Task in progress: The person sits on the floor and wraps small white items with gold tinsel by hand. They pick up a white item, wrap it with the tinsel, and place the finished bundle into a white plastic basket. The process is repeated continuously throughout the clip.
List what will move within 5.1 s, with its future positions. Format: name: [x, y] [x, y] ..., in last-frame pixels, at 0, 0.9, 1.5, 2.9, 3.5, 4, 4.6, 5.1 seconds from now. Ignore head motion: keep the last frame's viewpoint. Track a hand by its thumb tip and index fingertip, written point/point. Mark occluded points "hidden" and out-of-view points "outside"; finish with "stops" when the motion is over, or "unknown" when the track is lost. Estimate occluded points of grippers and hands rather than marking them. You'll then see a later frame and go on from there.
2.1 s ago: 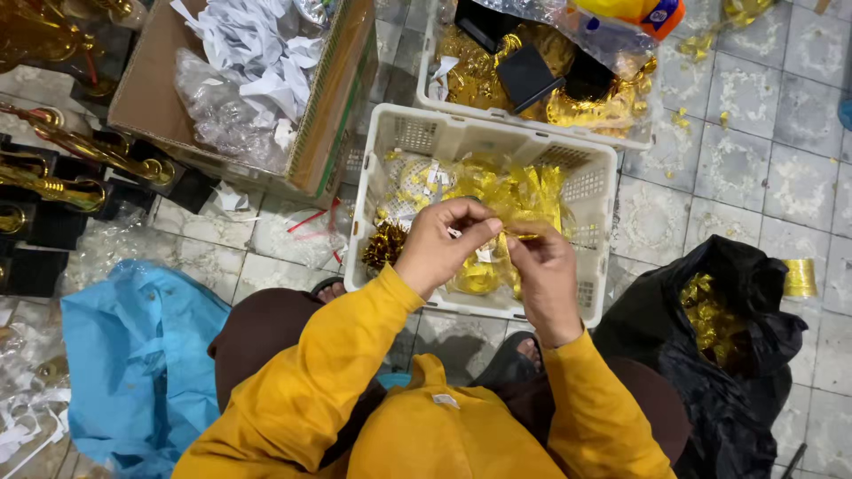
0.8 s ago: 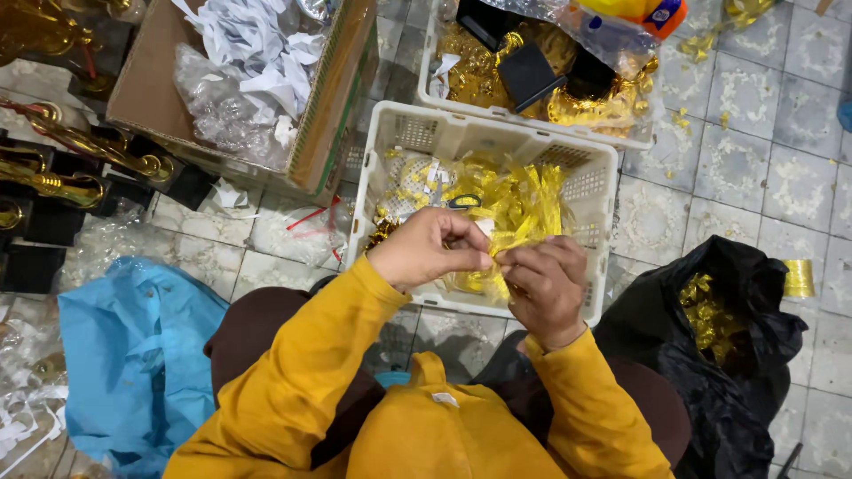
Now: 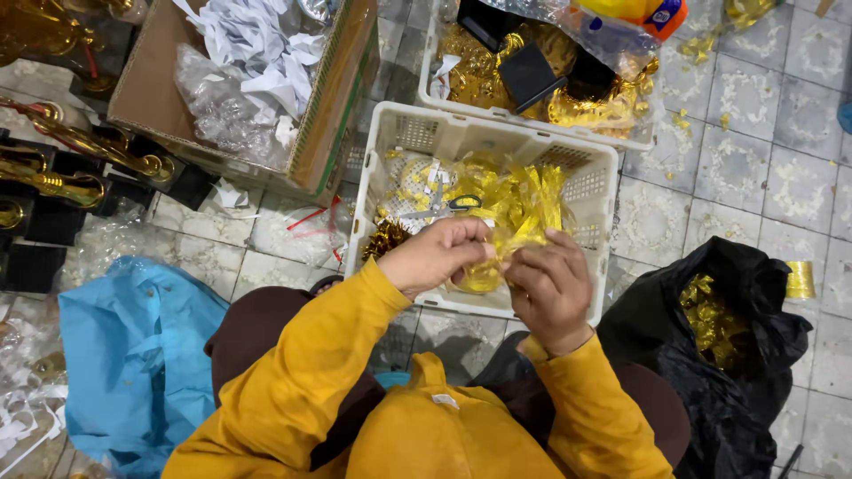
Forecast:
gold ribbon bow: [503, 253] [508, 247] [512, 253] [529, 240] [516, 249] [529, 252] [526, 240] [527, 248]
left hand: [490, 251]/[495, 254] [495, 245]/[498, 247] [500, 252]/[491, 258] [510, 237]/[515, 229] [505, 247]/[510, 243] [512, 245]/[513, 245] [508, 243]/[507, 238] [509, 252]/[510, 247]
right hand: [504, 258]/[505, 268] [502, 254]/[503, 252] [516, 267]/[507, 265] [512, 253]/[531, 236] [517, 254]/[517, 253] [510, 258]/[532, 244] [540, 240]/[535, 224] [521, 259]/[530, 254]

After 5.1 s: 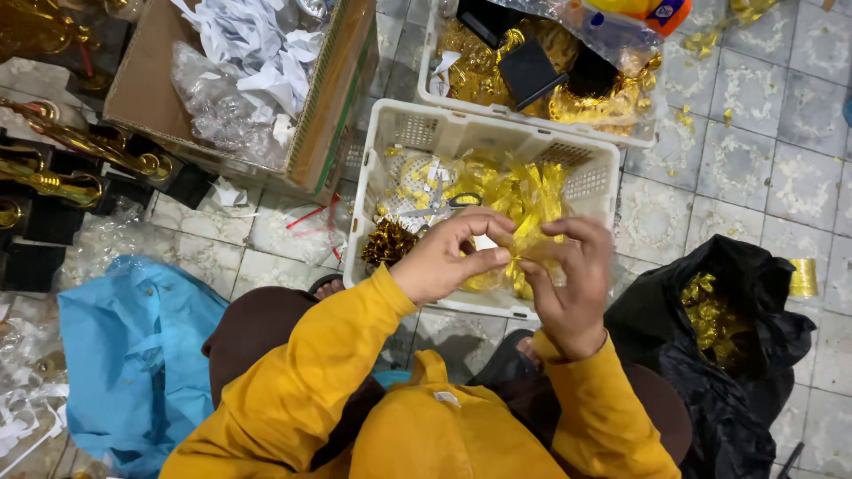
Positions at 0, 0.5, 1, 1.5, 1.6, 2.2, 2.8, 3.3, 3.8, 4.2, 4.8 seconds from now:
gold ribbon bow: [527, 249] [517, 271] [520, 239] [510, 243] [508, 242] [507, 243] [507, 238] [511, 236] [510, 237] [503, 257] [513, 252]
left hand: [509, 252]/[510, 247] [521, 282]/[514, 272] [499, 240]/[499, 237] [499, 251]/[498, 247] [498, 248]/[499, 244] [490, 235]/[489, 231] [496, 246]/[496, 236] [502, 250]/[494, 204] [507, 243]/[499, 235] [506, 278]/[503, 270] [502, 259]/[500, 250]
right hand: [522, 260]/[530, 254] [512, 277]/[519, 279] [523, 251]/[532, 226] [514, 252]/[514, 233] [510, 254]/[515, 234] [503, 252]/[505, 260] [514, 234]/[518, 242] [512, 235]/[512, 226] [534, 231]/[525, 229] [509, 257]/[500, 231] [528, 253]/[531, 245]

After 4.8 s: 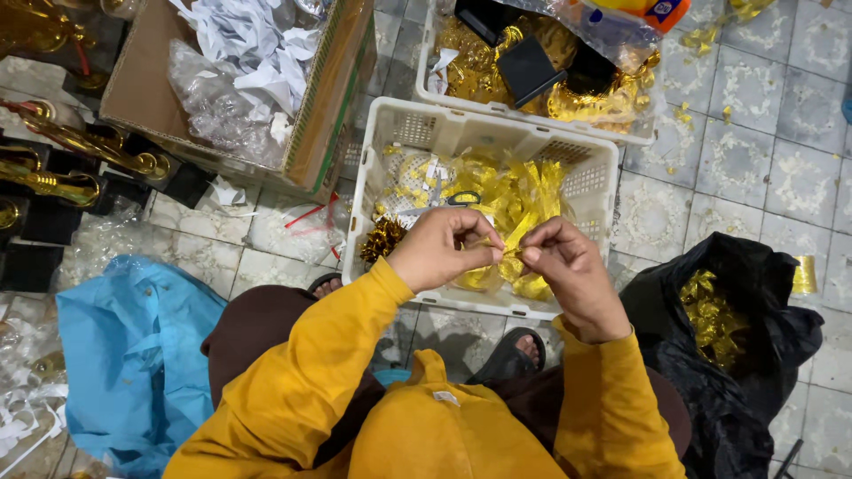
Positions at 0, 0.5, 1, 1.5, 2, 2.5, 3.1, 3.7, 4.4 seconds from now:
gold ribbon bow: [513, 250] [539, 264] [709, 317] hidden hidden hidden hidden hidden hidden
gold ribbon strip: hidden hidden hidden hidden hidden hidden hidden [482, 245] [503, 244]
left hand: [501, 257]/[499, 247] [501, 239]/[503, 216] [505, 240]/[506, 221] [487, 234]/[484, 215] [445, 230]/[448, 214] [453, 226]/[451, 212] [450, 228]/[449, 219] [454, 231]/[457, 216] [481, 231]/[489, 184]
right hand: [527, 250]/[530, 243] [551, 260]/[554, 251] [730, 333]/[719, 334] [556, 249]/[565, 243] [476, 288]/[479, 268] [436, 281]/[433, 279] [437, 282]/[442, 287] [486, 258]/[482, 244] [515, 257]/[509, 231]

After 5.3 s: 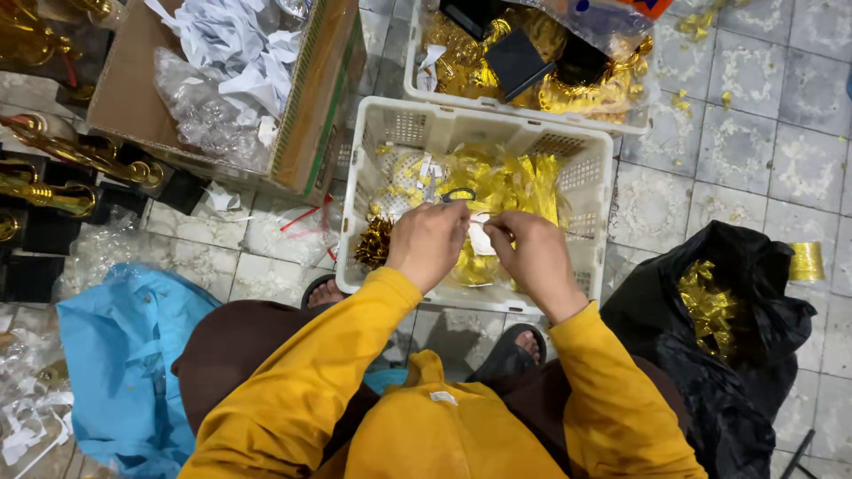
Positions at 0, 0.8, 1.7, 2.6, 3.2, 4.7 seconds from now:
gold ribbon strip: [479, 218] [475, 217] [477, 201] [480, 204] [486, 224] [491, 211]
left hand: [461, 228]/[462, 223] [453, 213]/[451, 208] [455, 209]/[450, 203] [464, 215]/[455, 194] [482, 237]/[481, 211] [489, 225]/[488, 191]
right hand: [487, 231]/[486, 226] [491, 229]/[492, 225] [484, 211]/[496, 208] [504, 215]/[504, 202] [496, 232]/[500, 236] [502, 240]/[507, 188]

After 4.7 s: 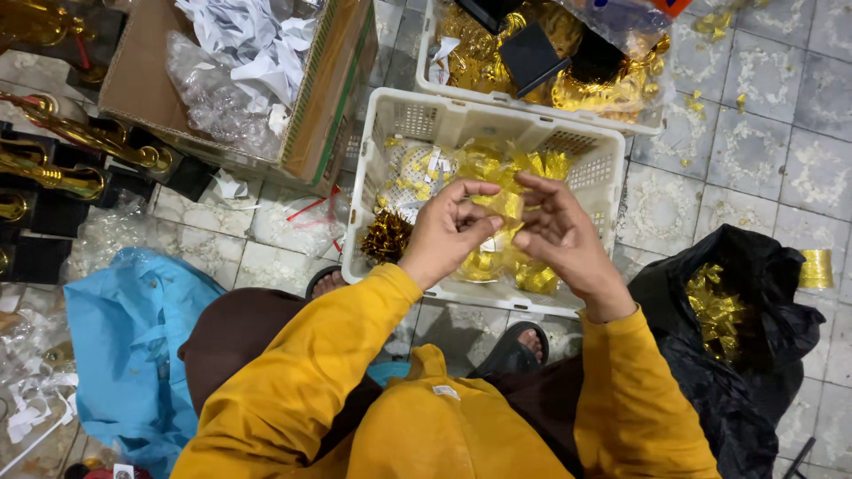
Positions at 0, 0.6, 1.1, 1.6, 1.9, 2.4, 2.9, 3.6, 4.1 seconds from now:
gold ribbon strip: [503, 208] [504, 224] [497, 217] [496, 216] [491, 209] [488, 218] [448, 183] [437, 182] [437, 180]
left hand: [500, 222]/[501, 187] [505, 233]/[514, 193] [503, 231]/[505, 187] [509, 228]/[501, 181] [500, 221]/[492, 174] [496, 223]/[502, 208] [457, 185]/[463, 173] [447, 181]/[450, 171] [447, 181]/[450, 170]
right hand: [514, 237]/[520, 185] [517, 232]/[522, 231] [510, 219]/[521, 201] [510, 218]/[521, 200] [503, 218]/[507, 202] [504, 218]/[508, 209] [514, 204]/[521, 197] [430, 284]/[431, 283] [481, 246]/[457, 245]

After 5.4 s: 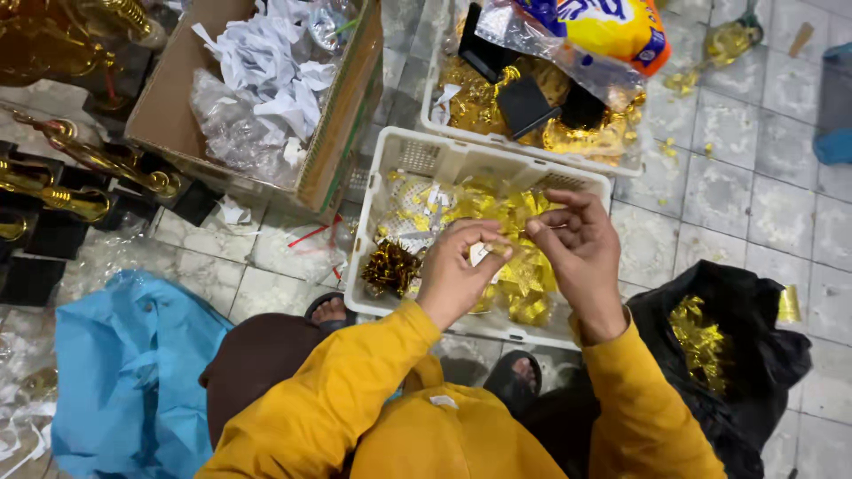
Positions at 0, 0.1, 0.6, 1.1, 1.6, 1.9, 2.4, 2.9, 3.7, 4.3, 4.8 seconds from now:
gold ribbon strip: [501, 247] [500, 253] [509, 261] [502, 260] [492, 250] [491, 251] [494, 255] [485, 237] [476, 237] [487, 246] [487, 241]
thin gold twist tie: [527, 232] [523, 241] [531, 245] [523, 247] [514, 253] [497, 260] [497, 259] [491, 244] [489, 262] [501, 246] [497, 244]
left hand: [507, 250]/[508, 242] [511, 255]/[512, 246] [505, 268]/[518, 255] [503, 271]/[513, 263] [494, 254]/[505, 248] [492, 243]/[495, 237] [495, 248]/[496, 238] [483, 239]/[487, 228] [484, 234]/[486, 226] [488, 245]/[496, 235] [493, 238]/[498, 229]
right hand: [530, 223]/[553, 191] [527, 233]/[548, 201] [535, 241]/[549, 207] [530, 240]/[547, 207] [517, 262]/[526, 245] [504, 270]/[499, 266] [506, 269]/[502, 264] [539, 265]/[575, 230] [494, 267]/[502, 265] [508, 253]/[509, 248] [501, 251]/[504, 238]

